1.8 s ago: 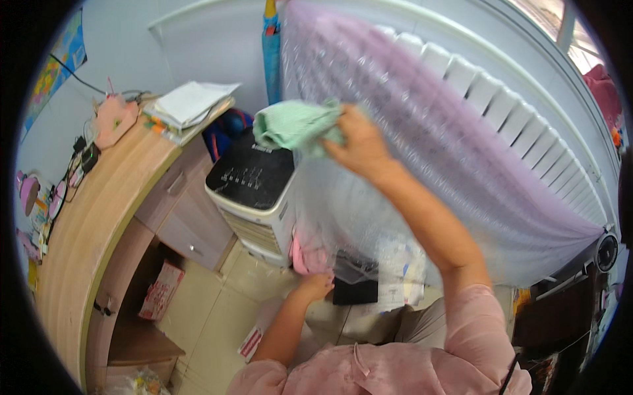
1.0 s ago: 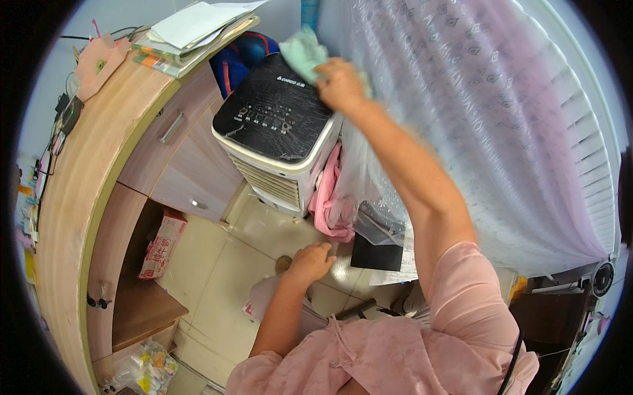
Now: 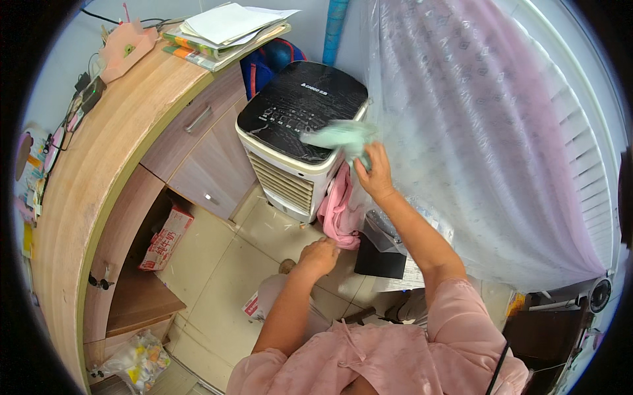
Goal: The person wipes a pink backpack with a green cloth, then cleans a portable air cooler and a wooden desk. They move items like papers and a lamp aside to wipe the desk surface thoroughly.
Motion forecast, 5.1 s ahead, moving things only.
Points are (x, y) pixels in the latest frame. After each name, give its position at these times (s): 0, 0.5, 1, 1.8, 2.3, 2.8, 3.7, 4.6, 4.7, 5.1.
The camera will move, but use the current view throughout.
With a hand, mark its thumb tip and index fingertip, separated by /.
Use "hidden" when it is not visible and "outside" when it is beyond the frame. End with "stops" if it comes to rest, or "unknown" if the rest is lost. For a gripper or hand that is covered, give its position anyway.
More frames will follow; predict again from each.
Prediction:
green cloth: (344, 137) (381, 191) (391, 202) (459, 223) (445, 243) (404, 228) (426, 196) (419, 252) (428, 213) (404, 258)
pink backpack: (340, 212) (348, 202) (373, 222) (479, 246) (439, 252) (429, 256) (442, 259) (432, 257) stops
left hand: (337, 251)/(334, 244) (342, 210)/(324, 202) (351, 222)/(340, 226) (470, 214)/(460, 215) (402, 226)/(395, 223) (391, 244)/(379, 234) (403, 252)/(396, 244) (385, 253)/(379, 245) stops
right hand: (357, 162)/(360, 146) (396, 207)/(401, 192) (402, 218)/(407, 207) (467, 241)/(468, 235) (426, 268)/(440, 250) (398, 261)/(402, 248) (419, 219)/(426, 206) (407, 272)/(414, 261) (428, 228)/(434, 222) (409, 279)/(408, 272)

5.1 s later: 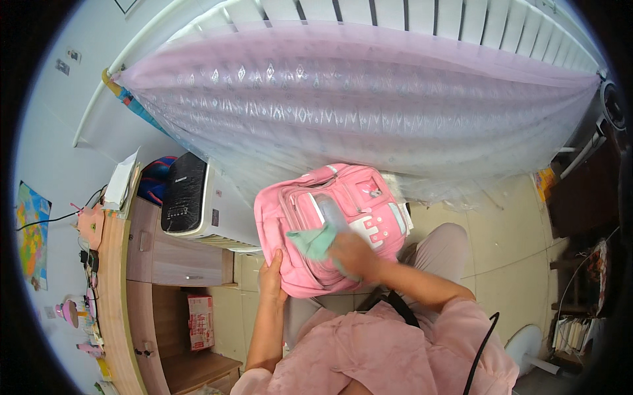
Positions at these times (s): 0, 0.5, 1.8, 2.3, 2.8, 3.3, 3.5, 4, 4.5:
green cloth: (316, 242) (314, 189) (389, 234) (397, 223) (283, 218) (308, 230) (316, 252) (322, 260) (275, 209)
right hand: (336, 256)/(331, 250) (334, 204)/(327, 200) (394, 241)/(388, 232) (395, 221)/(401, 211) (300, 242)/(287, 236) (300, 259)/(288, 245) (316, 274)/(305, 263) (323, 275)/(316, 259) (278, 212)/(271, 200)

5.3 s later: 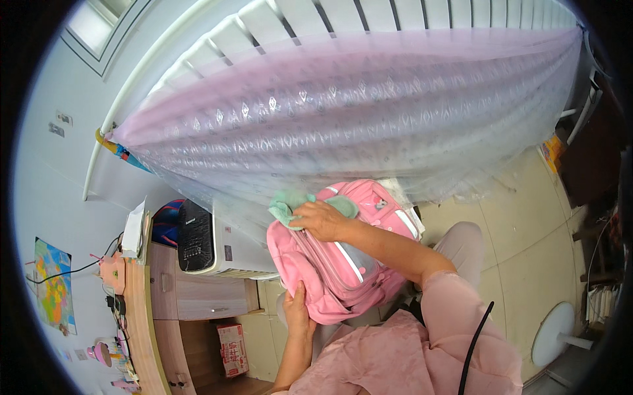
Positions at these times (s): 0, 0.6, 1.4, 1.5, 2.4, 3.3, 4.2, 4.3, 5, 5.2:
green cloth: (295, 205) (390, 215) (385, 250) (385, 252) (443, 216) (408, 180) (382, 175) (346, 211) (400, 213) (399, 224)
pink backpack: (338, 252) (338, 249) (350, 223) (350, 217) (378, 210) (360, 227) (374, 247) (380, 257) (352, 264) (353, 263)
left hand: (300, 282)/(301, 275) (294, 281)/(296, 272) (318, 220)/(319, 210) (322, 216)/(323, 206) (305, 235)/(317, 222) (303, 255)/(308, 242) (334, 284)/(341, 267) (331, 288)/(335, 273) (316, 308)/(326, 288) (304, 300)/(321, 288)
right hand: (308, 221)/(296, 218) (399, 219)/(396, 209) (383, 238)/(385, 222) (384, 238)/(386, 221) (444, 211)/(447, 192) (416, 182)/(410, 170) (395, 193)/(380, 186) (372, 238)/(354, 236) (385, 247)/(372, 240) (384, 264)/(369, 256)

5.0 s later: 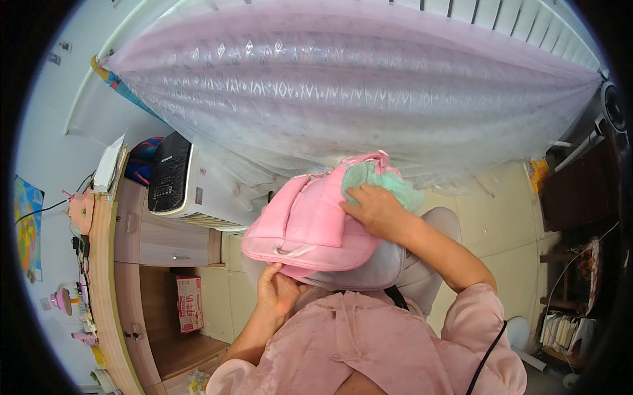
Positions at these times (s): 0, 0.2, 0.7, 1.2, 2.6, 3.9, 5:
green cloth: (378, 183) (375, 192) (394, 182) (319, 185) (334, 167) (336, 199) (304, 180)
pink backpack: (321, 225) (323, 223) (330, 210) (322, 193) (295, 212) (298, 215) (292, 215)
left hand: (279, 265)/(291, 247) (267, 255)/(287, 246) (304, 235)/(302, 227) (277, 196)/(279, 178) (253, 234)/(253, 215) (245, 225)/(250, 214) (245, 222)/(253, 214)
right hand: (358, 213)/(345, 204) (354, 230)/(340, 219) (392, 175)/(384, 169) (331, 213)/(312, 201) (321, 156)/(315, 149) (344, 223)/(325, 209) (303, 203)/(288, 196)

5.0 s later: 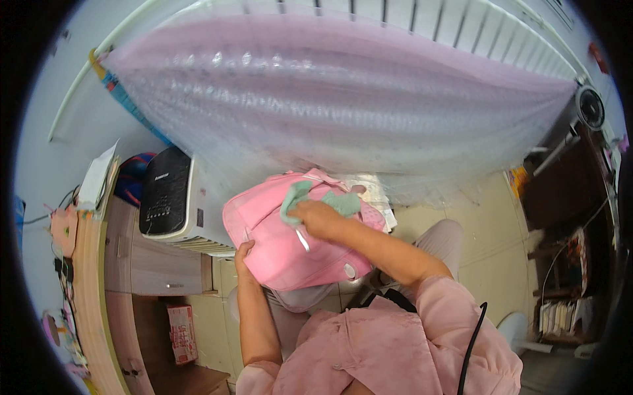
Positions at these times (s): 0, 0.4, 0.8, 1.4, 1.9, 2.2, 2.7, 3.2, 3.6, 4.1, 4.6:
green cloth: (312, 199) (350, 178) (257, 210) (340, 186) (317, 195) (314, 242) (347, 236) (323, 200) (276, 185) (270, 180) (325, 191)
left hand: (251, 244)/(256, 236) (267, 242)/(265, 228) (263, 244)/(264, 233) (237, 232)/(257, 223) (236, 230)/(255, 220) (240, 232)/(256, 222) (240, 238)/(252, 229) (243, 241)/(254, 233) (250, 242)/(260, 236) (241, 240)/(257, 231) (245, 234)/(261, 229)
right hand: (312, 222)/(295, 216) (351, 187)/(348, 179) (280, 212)/(263, 209) (333, 202)/(323, 193) (319, 221)/(307, 212) (328, 268)/(311, 266) (357, 257)/(344, 250) (329, 221)/(319, 213) (276, 200)/(264, 195) (262, 196)/(253, 193) (325, 208)/(314, 201)

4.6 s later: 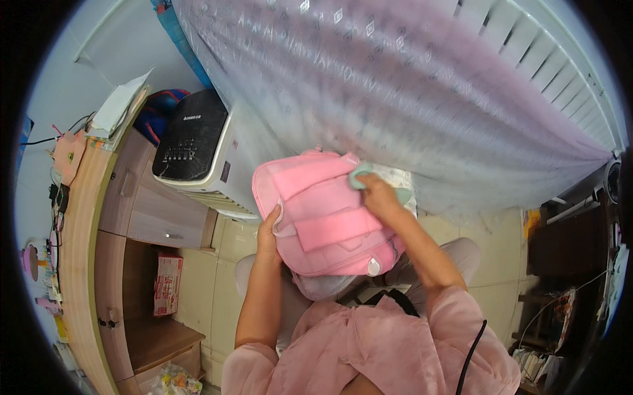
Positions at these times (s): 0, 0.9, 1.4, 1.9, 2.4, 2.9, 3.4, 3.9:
green cloth: (364, 178) (434, 212) (393, 170) (397, 183) (407, 159) (382, 142) (235, 179) (260, 169)
pink backpack: (324, 217) (373, 166) (353, 158) (352, 159) (392, 166) (389, 162) stops
left hand: (270, 202)/(287, 200) (335, 114)/(340, 118) (320, 125)/(324, 130) (298, 142)/(300, 146) (333, 137)/(335, 146) (314, 168)/(317, 165) (219, 221)/(224, 217) (200, 234)/(205, 231)
right hand: (359, 195)/(349, 184) (439, 221)/(443, 207) (396, 166)/(407, 147) (417, 166)/(419, 155) (401, 177)/(394, 163) (379, 165)/(374, 148) (246, 174)/(243, 156) (263, 164)/(267, 154)

